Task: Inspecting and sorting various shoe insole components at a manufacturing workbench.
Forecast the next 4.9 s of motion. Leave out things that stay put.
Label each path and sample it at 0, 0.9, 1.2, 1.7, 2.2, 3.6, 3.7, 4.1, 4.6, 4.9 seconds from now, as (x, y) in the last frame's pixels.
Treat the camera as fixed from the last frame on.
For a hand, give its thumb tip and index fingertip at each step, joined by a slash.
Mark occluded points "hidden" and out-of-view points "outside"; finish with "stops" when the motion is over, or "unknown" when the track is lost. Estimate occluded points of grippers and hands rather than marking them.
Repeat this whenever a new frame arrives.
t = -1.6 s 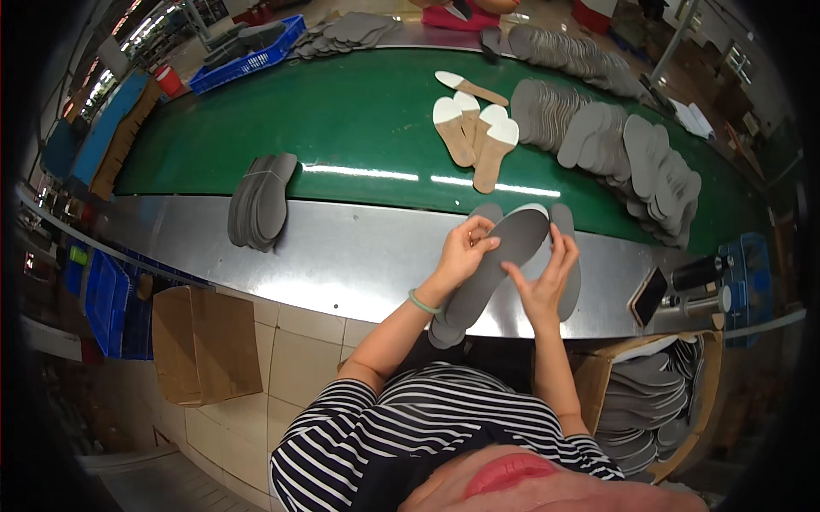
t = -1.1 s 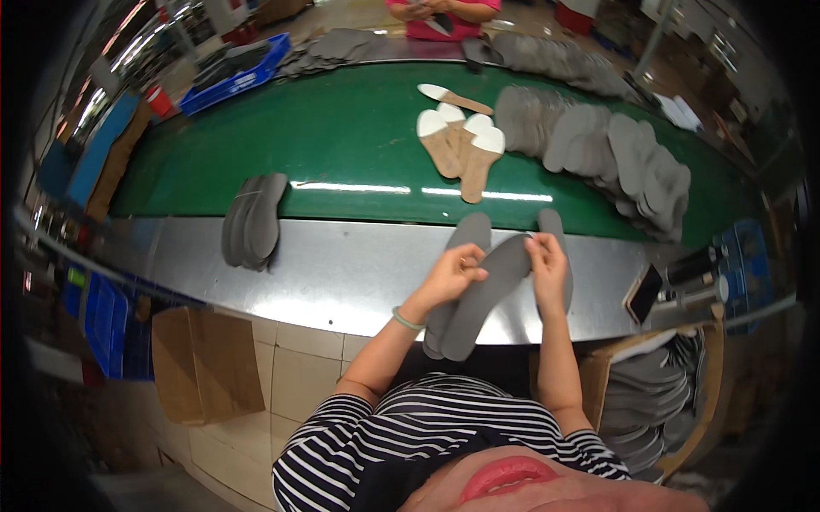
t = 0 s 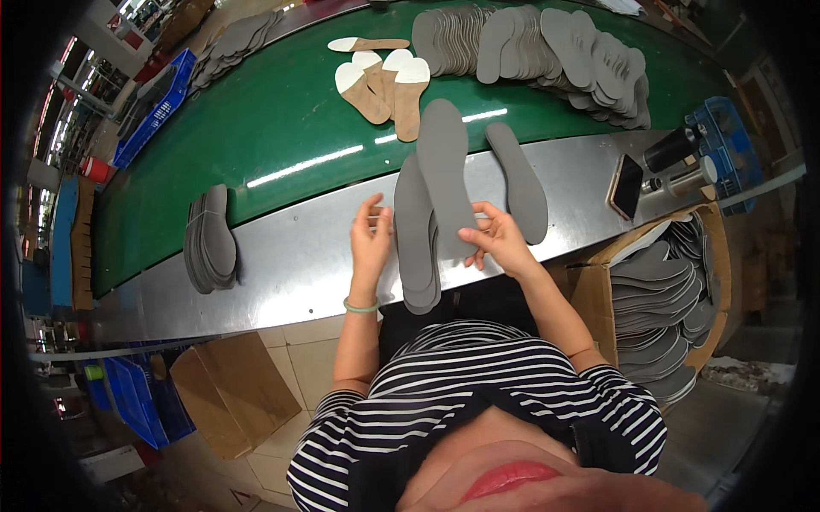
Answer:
grey-covered insole: (447, 177) (413, 256) stops
tan insole board with white toe: (409, 99) (409, 99) (409, 91) (354, 54) (429, 211) hidden hidden hidden hidden hidden
grey insole cover: (519, 182) (516, 181) (514, 174) (522, 178) (544, 214) (452, 229) (447, 229) (438, 221) stops
left hand: (388, 209)/(381, 194) (411, 138)/(399, 132) (419, 139)/(402, 130) (322, 74)/(319, 73) (391, 151)/(423, 152) (415, 162)/(443, 157) (398, 157)/(426, 151) (385, 156)/(411, 147) (393, 161)/(409, 147) (426, 184)/(410, 159)
right hand: (459, 234)/(459, 216) (509, 169)/(515, 155) (519, 171)/(515, 155) (530, 168)/(526, 161) (537, 183)/(544, 179) (459, 215)/(458, 214) (465, 230)/(466, 226) (461, 228)/(466, 219) (459, 225)/(462, 221) (458, 227)/(461, 232)

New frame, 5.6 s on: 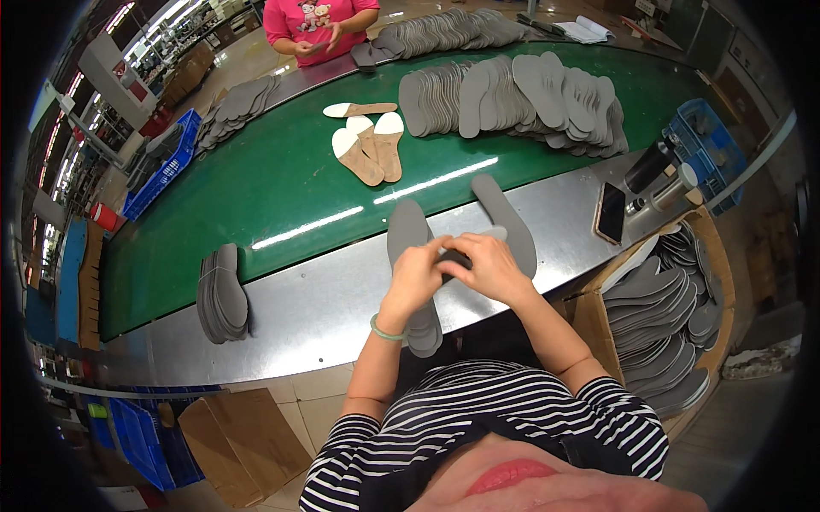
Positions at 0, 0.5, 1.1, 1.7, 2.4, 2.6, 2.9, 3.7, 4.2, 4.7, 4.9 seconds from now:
grey insole cover: (455, 260) (444, 264) (455, 279) (422, 304) stops
tan insole board with white toe: (356, 156) (356, 156) (356, 156) (356, 156) (336, 170) (310, 176) (344, 232) (446, 291) stops
grey insole cover: (506, 220) (506, 220) (506, 220) (506, 220) (502, 217) (504, 230) (532, 235) (457, 271) stops
left hand: (444, 266)/(444, 242) (432, 244)/(426, 227) (443, 268)/(444, 250) (369, 227)/(357, 219) (338, 184)/(331, 179) (294, 209)/(285, 192) (287, 217)/(289, 206) (395, 205)/(447, 204) (400, 206)/(451, 207) (406, 207)/(450, 207) (421, 214)/(447, 209)
right hand: (446, 273)/(446, 244) (450, 250)/(464, 221) (467, 231)/(478, 201) (495, 207)/(506, 191) (495, 213)/(493, 206) (509, 212)/(506, 205) (558, 204)/(553, 192) (452, 231)/(448, 245) stops

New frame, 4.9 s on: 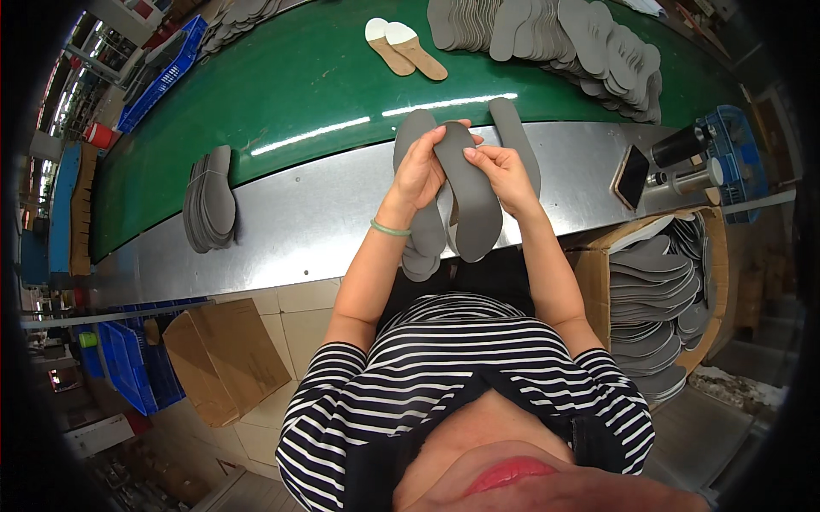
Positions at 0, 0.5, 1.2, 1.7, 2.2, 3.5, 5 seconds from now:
grey insole cover: (471, 191) (446, 187) (454, 187) (436, 190) (456, 180) (434, 187) (434, 187)
tan insole board with white toe: (415, 51) (415, 51) (415, 51) (415, 51) (415, 51) (416, 49) (330, 152)
left hand: (438, 125)/(468, 125) (402, 115)/(427, 113) (400, 116)/(409, 107) (434, 166)/(441, 142) (442, 160)/(437, 141) (431, 69)/(428, 68) (333, 184)/(330, 173)
right hand: (468, 149)/(461, 163) (467, 188)/(472, 183) (471, 187)/(474, 186) (489, 204)/(488, 145) (478, 145)/(489, 142) (503, 148)/(522, 135) (509, 130)/(523, 119)

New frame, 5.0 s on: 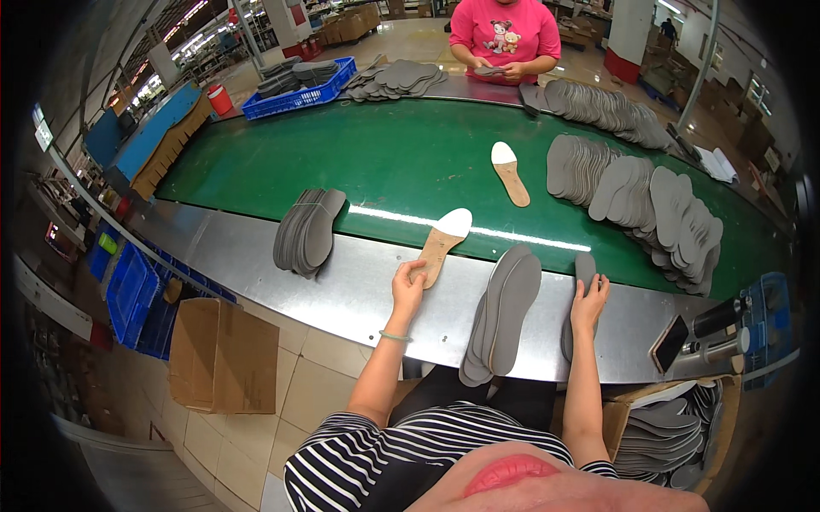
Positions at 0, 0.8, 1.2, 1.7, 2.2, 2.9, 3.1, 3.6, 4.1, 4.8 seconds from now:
tan insole board with white toe: (438, 248) (441, 248) (439, 248) (440, 247) (439, 247) (432, 250) (428, 263) (530, 326) (528, 348) (526, 350)
grey insole cover: (580, 288) (580, 288) (580, 288) (580, 294) (578, 293) (653, 337) (648, 342) (554, 355) (544, 342) (541, 339)
left hand: (423, 274)/(424, 264) (421, 274)/(422, 264) (420, 275)/(422, 266) (421, 273)/(423, 264) (421, 271)/(422, 262) (413, 272)/(398, 249) (377, 238)/(364, 218) (530, 274)/(540, 263) (523, 261)/(561, 280) unknown
right hand: (582, 282)/(596, 275) (581, 281)/(596, 272) (585, 278)/(597, 277) (583, 282)/(589, 275) (584, 281)/(590, 272) (685, 328)/(697, 321) (658, 343)/(681, 322) (567, 323)/(558, 331) (553, 313)/(544, 318) (553, 312)/(544, 316)

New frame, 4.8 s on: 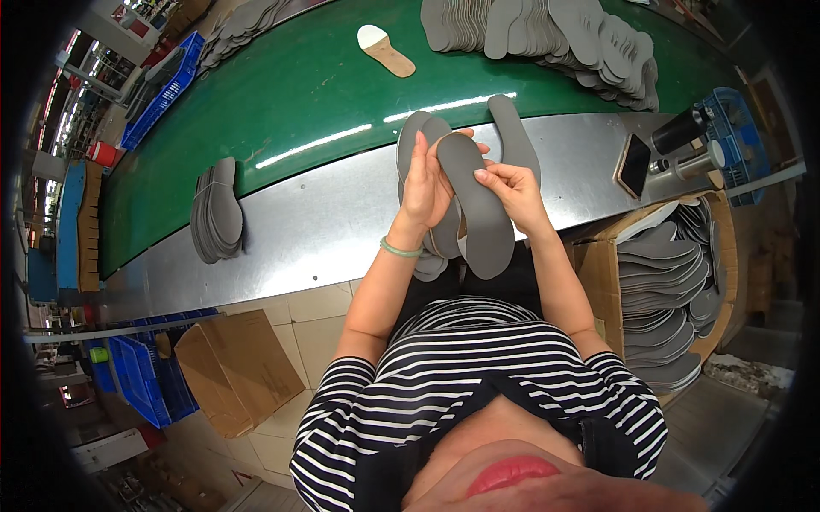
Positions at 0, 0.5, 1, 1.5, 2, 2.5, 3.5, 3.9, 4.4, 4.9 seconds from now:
tan insole board with white toe: (460, 226) (460, 227) hidden hidden hidden (470, 137) (411, 130) hidden hidden hidden
grey insole cover: (479, 205) (479, 204) (457, 200) (457, 200) (463, 211) (436, 205) (443, 178) (471, 180) stops
grey insole cover: (515, 141) (515, 141) (515, 141) (515, 141) (515, 141) (515, 141) (515, 141) (515, 141) (516, 135) (535, 135)
right hand: (479, 171)/(472, 178) (476, 175)/(471, 178) (480, 200)/(484, 190) (478, 201)/(478, 199) (489, 200)/(492, 199) (497, 209)/(493, 153) (503, 137)/(509, 129) (505, 136)/(520, 123) (505, 148)/(511, 139) (515, 153)/(519, 148)

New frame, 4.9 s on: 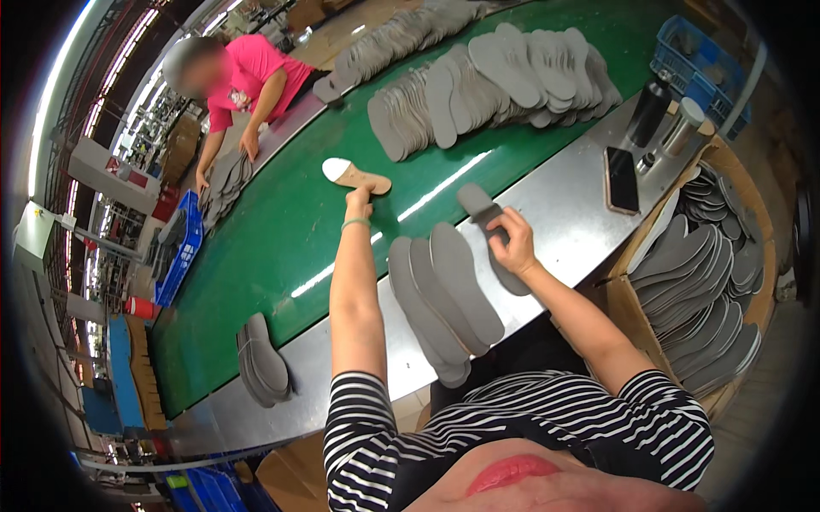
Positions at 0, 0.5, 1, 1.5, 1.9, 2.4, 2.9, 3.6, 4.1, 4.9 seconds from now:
tan insole board with white toe: (356, 178) (380, 159) (494, 295) (446, 289) (447, 316) (444, 318) (445, 318) (446, 320) (446, 318) hidden
grey insole cover: (493, 230) (491, 231) (613, 308) (455, 317) (440, 326) (435, 330) (437, 330) (440, 329) (439, 328) (433, 313)
left hand: (372, 181)/(370, 183) (313, 182)/(306, 174) (501, 225)/(509, 231) (387, 222)/(436, 209) (376, 243)/(436, 218) (374, 248)/(434, 221) (386, 245)/(435, 223) (390, 246)/(437, 225) (390, 246)/(434, 225) (379, 237)/(402, 224)
right hand: (496, 235)/(498, 228) (505, 238)/(499, 230) (593, 274)/(585, 263) (474, 269)/(475, 279) (465, 263)/(461, 273) (464, 264)/(458, 271) (463, 264)/(459, 272) (466, 264)/(461, 272) (463, 264)/(461, 275) (473, 283)/(476, 268)

